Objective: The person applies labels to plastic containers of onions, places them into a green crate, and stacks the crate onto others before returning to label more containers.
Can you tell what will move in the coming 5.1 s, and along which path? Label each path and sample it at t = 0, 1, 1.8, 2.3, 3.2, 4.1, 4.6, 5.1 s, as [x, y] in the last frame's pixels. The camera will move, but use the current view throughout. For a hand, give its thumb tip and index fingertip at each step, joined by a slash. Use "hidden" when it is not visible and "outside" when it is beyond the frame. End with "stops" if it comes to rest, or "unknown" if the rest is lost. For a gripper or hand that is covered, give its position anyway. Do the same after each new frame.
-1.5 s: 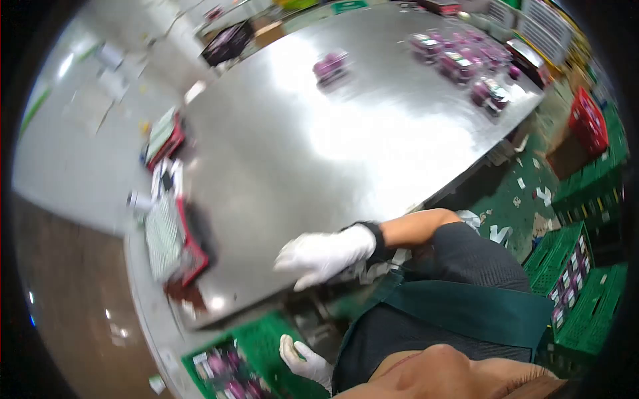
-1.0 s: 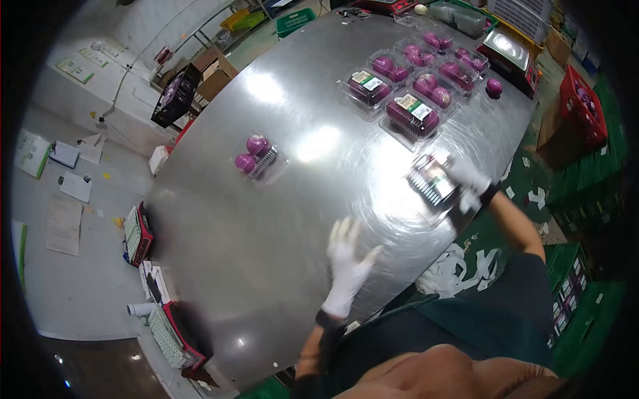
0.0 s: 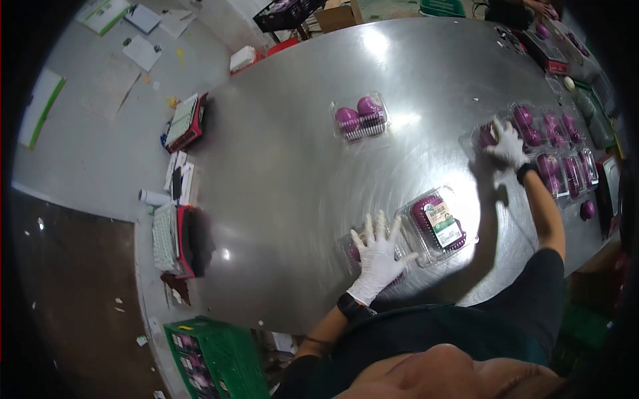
clear plastic onion container: [371, 255] [246, 308] stops
clear plastic onion container: [436, 224] [290, 321] [283, 305] stops
clear plastic onion container: [490, 139] [345, 308] [335, 303] [330, 300] stops
clear plastic onion container: [550, 175] [550, 175] [538, 175] [390, 269] [388, 279] stops
clear plastic onion container: [573, 175] [573, 175] [560, 179] [436, 260] [442, 261] stops
clear plastic onion container: [588, 168] [588, 168] [575, 172] [486, 248] hidden [487, 256] stops
clear plastic onion container: [360, 118] [360, 118] [360, 118] [360, 118] [370, 122] [318, 159] [225, 262] [226, 264]
clear plastic onion container: [527, 126] [527, 126] [527, 126] [527, 126] [527, 126] [378, 167] [255, 256] [253, 256]
clear plastic onion container: [554, 130] [554, 130] [554, 130] [554, 130] [554, 130] [439, 153] [294, 249] [293, 244]
clear plastic onion container: [571, 127] [571, 127] [571, 127] [571, 127] [549, 135] [492, 135] [344, 234] [340, 233]
clear plastic onion container: hidden hidden hidden hidden [443, 73] [443, 73] [443, 73] [441, 89]
left hand: [415, 256]/[396, 217] [336, 309]/[327, 290] [566, 194]/[563, 167] [438, 288]/[431, 259] [398, 96]/[369, 84] [399, 150]/[362, 125] [254, 254]/[236, 242] [297, 313]/[261, 307]
right hand: [487, 149]/[496, 118] [493, 234]/[497, 209] [577, 162]/[579, 160] [490, 250]/[498, 234] [552, 117]/[548, 122] [490, 109]/[484, 123] [358, 220]/[367, 210] [448, 80]/[462, 77]

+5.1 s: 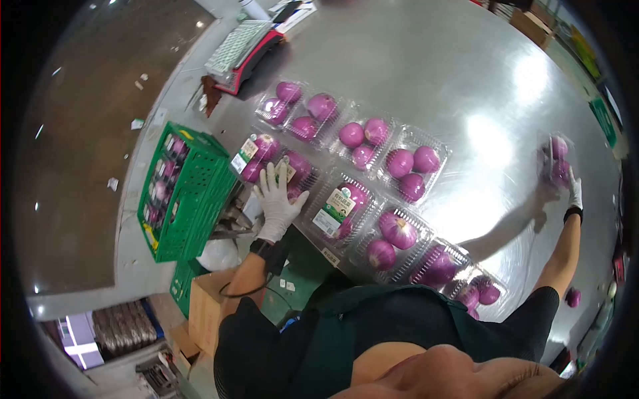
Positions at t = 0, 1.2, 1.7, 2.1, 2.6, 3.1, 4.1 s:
clear plastic onion container: [558, 162] [454, 197] stops
strip of green and white labels: [330, 257] [322, 264] [261, 285] [308, 320] [309, 304] [358, 349] [364, 357]
left hand: [307, 193]/[282, 162] [255, 259]/[260, 257] [276, 272]/[280, 270] [320, 311]/[331, 302] [317, 286]/[323, 283] [366, 349]/[383, 328] [378, 345]/[384, 343]
right hand: [570, 164]/[578, 175] [324, 260]/[327, 256] [266, 293]/[275, 278] [318, 315]/[322, 303] [407, 251]/[425, 252] [395, 332]/[398, 326] [485, 330]/[484, 326]

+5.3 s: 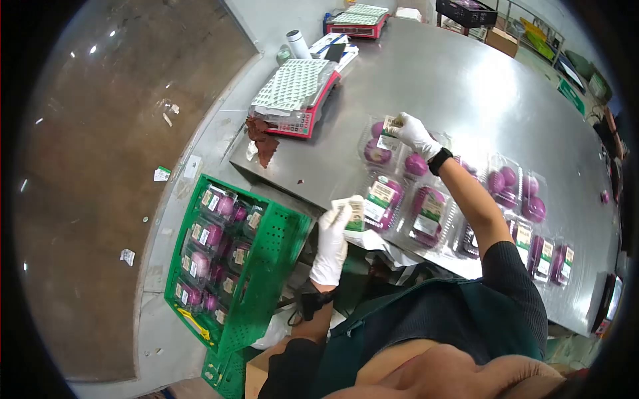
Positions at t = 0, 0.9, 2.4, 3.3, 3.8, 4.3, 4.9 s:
clear plastic onion container: hidden [556, 190] [556, 190] [556, 190] [556, 190] [550, 195] [557, 213]
strip of green and white labels: [349, 214] [405, 224] [478, 239] [502, 248] [519, 258] [531, 272] [537, 279]
left hand: [347, 206]/[353, 199] [410, 213]/[413, 210] [476, 228]/[470, 231] [505, 228]/[500, 233] [527, 254]/[527, 251] [535, 267]/[536, 256] [539, 277]/[534, 263]
right hand: [385, 127]/[395, 124] [438, 136]/[443, 134] [501, 202]/[499, 201] [520, 223]/[516, 225] [547, 193]/[548, 189] [563, 192]/[565, 188] [564, 249]/[561, 249]

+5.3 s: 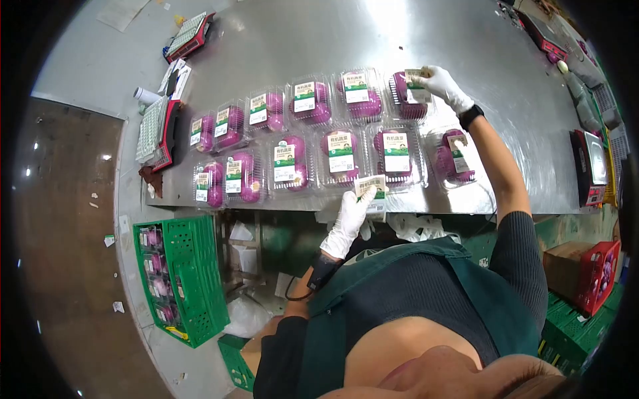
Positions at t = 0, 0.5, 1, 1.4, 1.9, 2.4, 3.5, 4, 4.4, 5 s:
strip of green and white labels: [371, 195] [346, 210] [284, 219] [287, 216] [287, 216] [287, 216] [287, 216] [287, 216] hidden hidden
sheet of small green stickers: [152, 130] [152, 130] [152, 130] [152, 130] [158, 127] [140, 143] [242, 230] [250, 227] [254, 216] [238, 200]
left hand: [374, 189]/[382, 187] [339, 203]/[341, 193] [276, 212]/[283, 220] [241, 222]/[253, 223] [128, 171]/[131, 169] [116, 159]/[115, 158] [166, 221]/[165, 221] [167, 210]/[167, 209] [172, 197]/[175, 196] [158, 189]/[157, 192]
right hand: [411, 76]/[418, 75] [367, 149]/[364, 137] [282, 213]/[283, 219] [299, 227]/[301, 231] [243, 161]/[248, 164] [177, 157]/[173, 142] [214, 191]/[220, 189] [341, 133]/[352, 127] [212, 204]/[214, 177] [185, 173]/[188, 178]

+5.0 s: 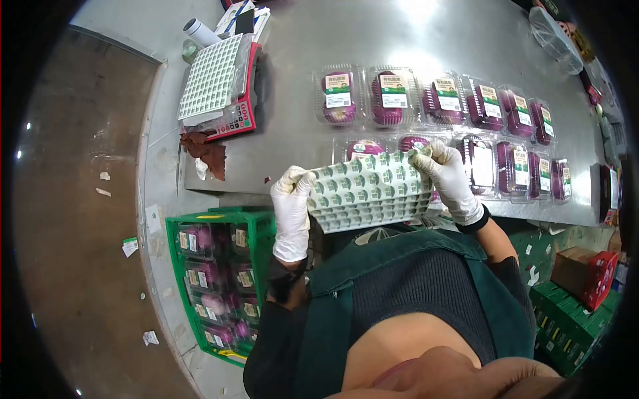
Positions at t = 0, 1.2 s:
sheet of small green stickers: [369, 192] [354, 184]
left hand: [314, 174]/[310, 178] [303, 160]/[303, 159]
right hand: [414, 158]/[416, 166] [390, 81]/[388, 82]

